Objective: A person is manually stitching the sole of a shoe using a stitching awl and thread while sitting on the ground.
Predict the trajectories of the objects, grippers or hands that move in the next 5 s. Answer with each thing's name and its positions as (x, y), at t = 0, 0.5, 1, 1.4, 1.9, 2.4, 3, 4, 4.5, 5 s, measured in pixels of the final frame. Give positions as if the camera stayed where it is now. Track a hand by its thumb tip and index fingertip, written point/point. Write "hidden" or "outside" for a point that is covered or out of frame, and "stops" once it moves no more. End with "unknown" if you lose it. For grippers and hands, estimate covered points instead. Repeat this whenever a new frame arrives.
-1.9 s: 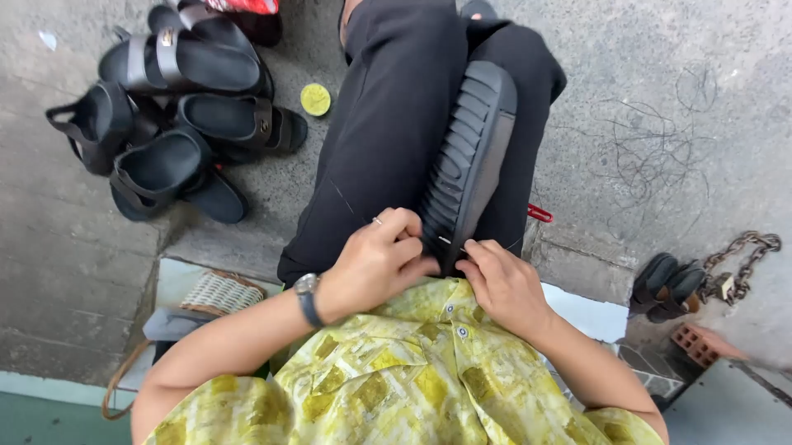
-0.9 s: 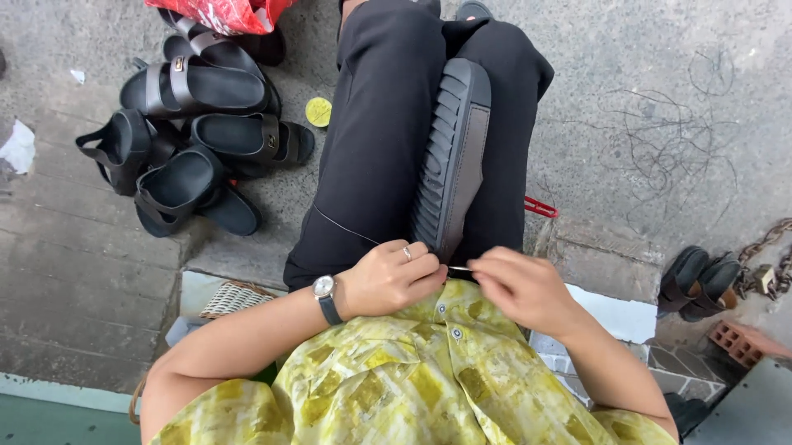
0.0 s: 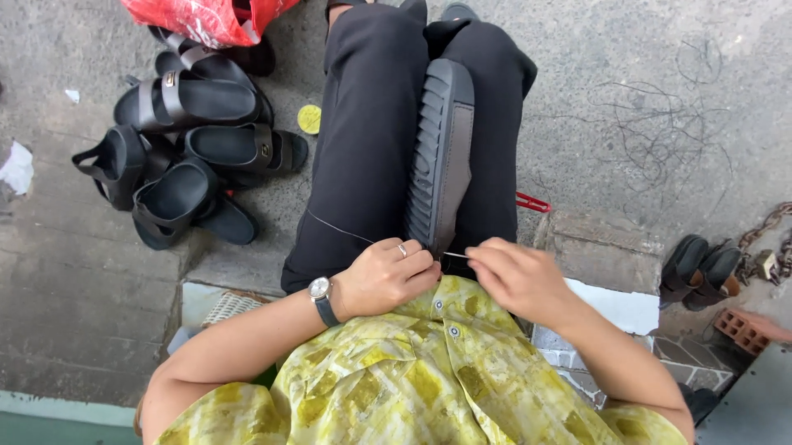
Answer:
wooden-handled stitching awl: (470, 258) (603, 225) (484, 256) (483, 240) (454, 238) (457, 245) (479, 250) (496, 275) (477, 240) (470, 237)
black stitching thread: (346, 230) (477, 239) (499, 222) (436, 205) (356, 183) (309, 213) (351, 220) (490, 147) (392, 202) (346, 161)
left hand: (441, 269)/(428, 278) (435, 264)/(422, 223) (408, 105)/(433, 147) (428, 237)/(430, 166) (441, 256)/(440, 181) (415, 233)/(418, 216) (447, 259)/(446, 261) (412, 200)/(443, 216) (366, 175)/(387, 131) (425, 248)/(426, 172)
right hand: (477, 262)/(469, 254) (600, 220)/(596, 194) (462, 250)/(452, 247) (483, 249)/(455, 228) (452, 246)/(450, 230) (445, 252)/(453, 233) (487, 258)/(473, 245) (467, 272)/(456, 265) (482, 244)/(446, 228) (479, 249)/(445, 222)

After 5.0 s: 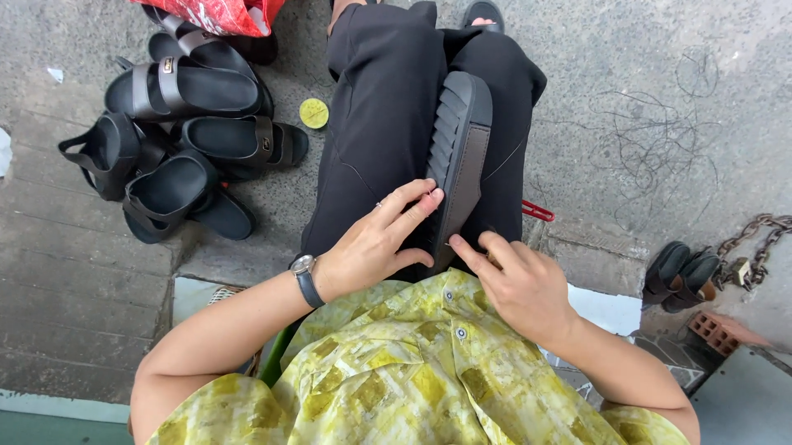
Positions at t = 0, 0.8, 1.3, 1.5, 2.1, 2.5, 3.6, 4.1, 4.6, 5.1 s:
wooden-handled stitching awl: (480, 253) (457, 247) (473, 257) (475, 271) (485, 269) (493, 259) (461, 240) (460, 241) (483, 264) (608, 241)
black stitching thread: (359, 176) (331, 217) (345, 225) (347, 229) (351, 230) (514, 220) (355, 192) (319, 216) (342, 227) (489, 245)
left hand: (435, 263)/(441, 191) (428, 247)/(426, 227) (445, 256)/(443, 260) (443, 270)/(432, 279) (444, 247)/(447, 263) (419, 107)/(442, 159) (444, 262)/(450, 185) (431, 251)/(430, 224) (450, 260)/(452, 259) (446, 266)/(432, 234)
right hand: (488, 265)/(456, 238) (457, 258)/(455, 239) (488, 267)/(472, 254) (486, 279)/(469, 269) (475, 269)/(468, 260) (472, 249)/(463, 252) (465, 249)/(458, 233) (463, 256)/(459, 234) (492, 270)/(476, 259) (605, 249)/(600, 204)

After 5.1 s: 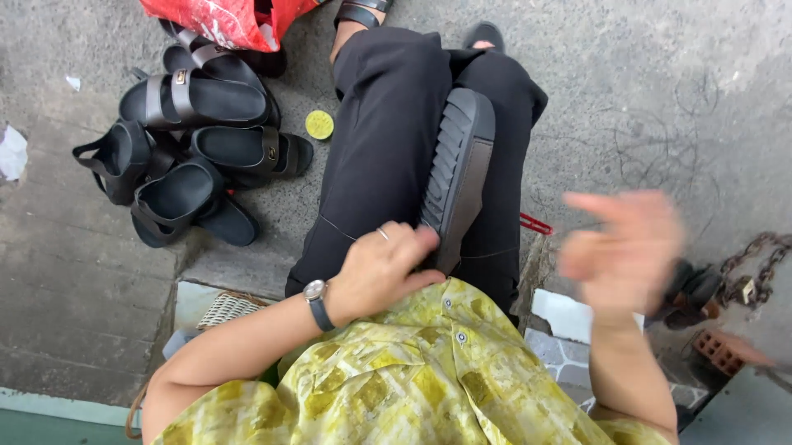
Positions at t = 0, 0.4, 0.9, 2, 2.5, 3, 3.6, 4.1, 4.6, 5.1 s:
wooden-handled stitching awl: (600, 253) (507, 285) (497, 251) (465, 251) (527, 272) (655, 277) (495, 258) (498, 247) (487, 244) (466, 244)
black stitching thread: (485, 255) (429, 213) (364, 165) (324, 223) (352, 225) (487, 247) (416, 202) (361, 167) (361, 167) (342, 208)
left hand: (444, 274)/(431, 243) (445, 191)/(467, 215) (429, 220)/(443, 161) (422, 257)/(438, 252) (435, 250)/(474, 234) (446, 277)/(442, 269) (433, 109)/(454, 158) (431, 245)/(443, 170) (445, 257)/(455, 175) (437, 267)/(425, 261)
right hand: (597, 261)/(592, 217) (479, 279)/(469, 269) (492, 253)/(464, 238) (458, 256)/(462, 234) (527, 279)/(494, 259) (698, 258)/(688, 248) (473, 252)/(460, 245) (488, 248)/(461, 233) (491, 257)/(463, 233) (463, 249)/(462, 231)

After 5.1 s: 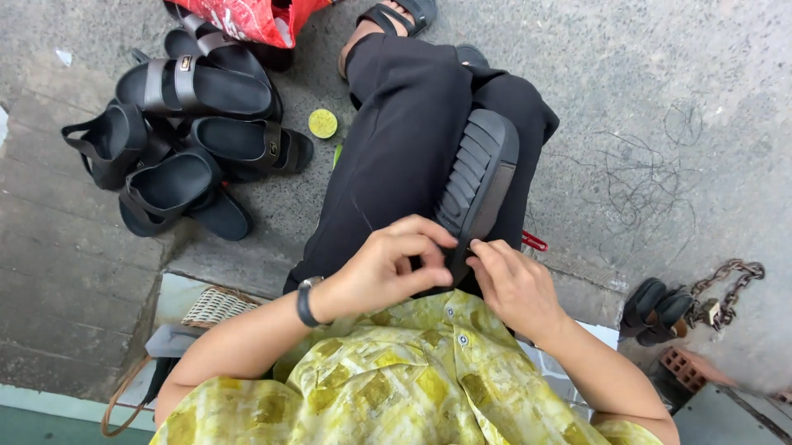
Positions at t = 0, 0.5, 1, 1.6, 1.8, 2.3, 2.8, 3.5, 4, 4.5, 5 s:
wooden-handled stitching awl: (476, 256) (549, 271) (657, 310) (506, 272) (493, 257) (513, 254) (473, 240) (482, 248) (482, 253) (531, 276) (510, 257)
black stitching thread: (363, 214) (367, 221) (505, 255) (436, 224) (416, 215) (371, 194) (371, 194) (371, 194) (339, 224) (367, 224) (370, 222)
left hand: (453, 278)/(441, 272) (467, 259)/(484, 226) (466, 277)/(453, 271) (471, 139)/(488, 181) (460, 122)/(460, 165) (453, 270)/(475, 182) (454, 272)/(475, 184) (450, 267)/(463, 187) (439, 254)/(454, 250) (454, 249)/(489, 245) (484, 261)/(480, 256)
right hand: (472, 261)/(473, 243) (548, 281)/(517, 251) (707, 286)/(718, 288) (481, 263)/(473, 258) (483, 263)/(483, 235) (506, 259)/(479, 233) (483, 250)/(470, 235) (483, 258)/(469, 238) (469, 256)/(476, 234) (523, 288)/(499, 267) (515, 264)/(506, 258)

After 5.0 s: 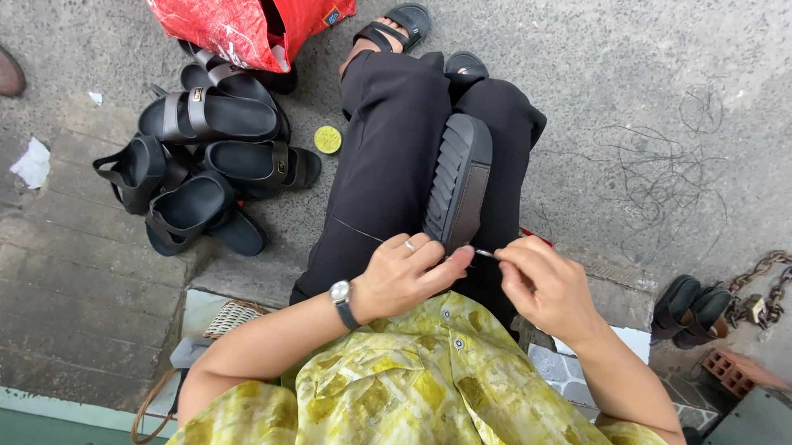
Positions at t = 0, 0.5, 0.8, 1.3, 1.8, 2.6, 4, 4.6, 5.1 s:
wooden-handled stitching awl: (497, 257) (525, 269) (496, 306) (492, 264) (721, 281) (502, 245) (462, 240) (483, 255) (612, 244)
black stitching thread: (360, 230) (363, 231) (363, 229) (364, 230) (487, 257) (413, 210) (349, 227) (360, 221) (477, 228)
left hand: (465, 262)/(461, 257) (474, 281)/(481, 245) (468, 272)/(475, 241) (463, 265)/(451, 272) (447, 285)/(424, 231) (375, 115)/(385, 101) (429, 242)/(428, 218) (451, 250)/(456, 250) (450, 264)/(422, 216)
right hand: (504, 264)/(494, 258) (529, 279)/(530, 277) (492, 309)/(476, 308) (495, 278)/(490, 261) (788, 281)/(790, 223) (499, 252)/(471, 228) (456, 251)/(459, 227) (493, 265)/(480, 255) (569, 256)/(572, 193)

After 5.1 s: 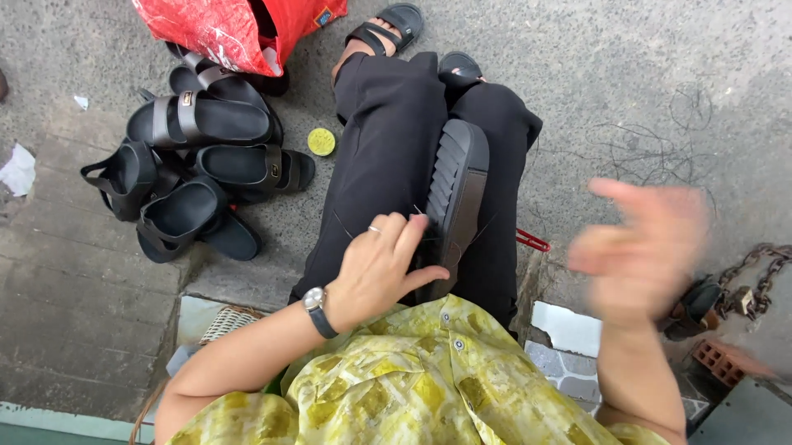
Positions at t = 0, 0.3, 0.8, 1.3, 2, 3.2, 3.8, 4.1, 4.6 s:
wooden-handled stitching awl: (613, 253) (511, 284) (504, 247) (497, 246) (489, 245) (531, 260) (568, 273) (476, 259) (718, 278)
black stitching thread: (476, 235) (469, 258) (412, 223) (364, 193) (364, 193) (359, 223) (362, 228) (359, 228) (495, 246)
left hand: (449, 271)/(421, 224) (435, 225)/(451, 243) (361, 126)/(394, 100) (446, 265)/(456, 179) (445, 267)/(449, 187) (459, 246)/(469, 229) (459, 261)/(445, 264) (458, 263)/(448, 263) (448, 268)/(441, 250)
right hand: (570, 264)/(572, 201) (487, 276)/(478, 266) (498, 251)/(475, 235) (498, 254)/(470, 228) (489, 248)/(466, 229) (526, 266)/(494, 245) (573, 279)/(560, 266) (486, 267)/(476, 252) (511, 289)/(501, 277)

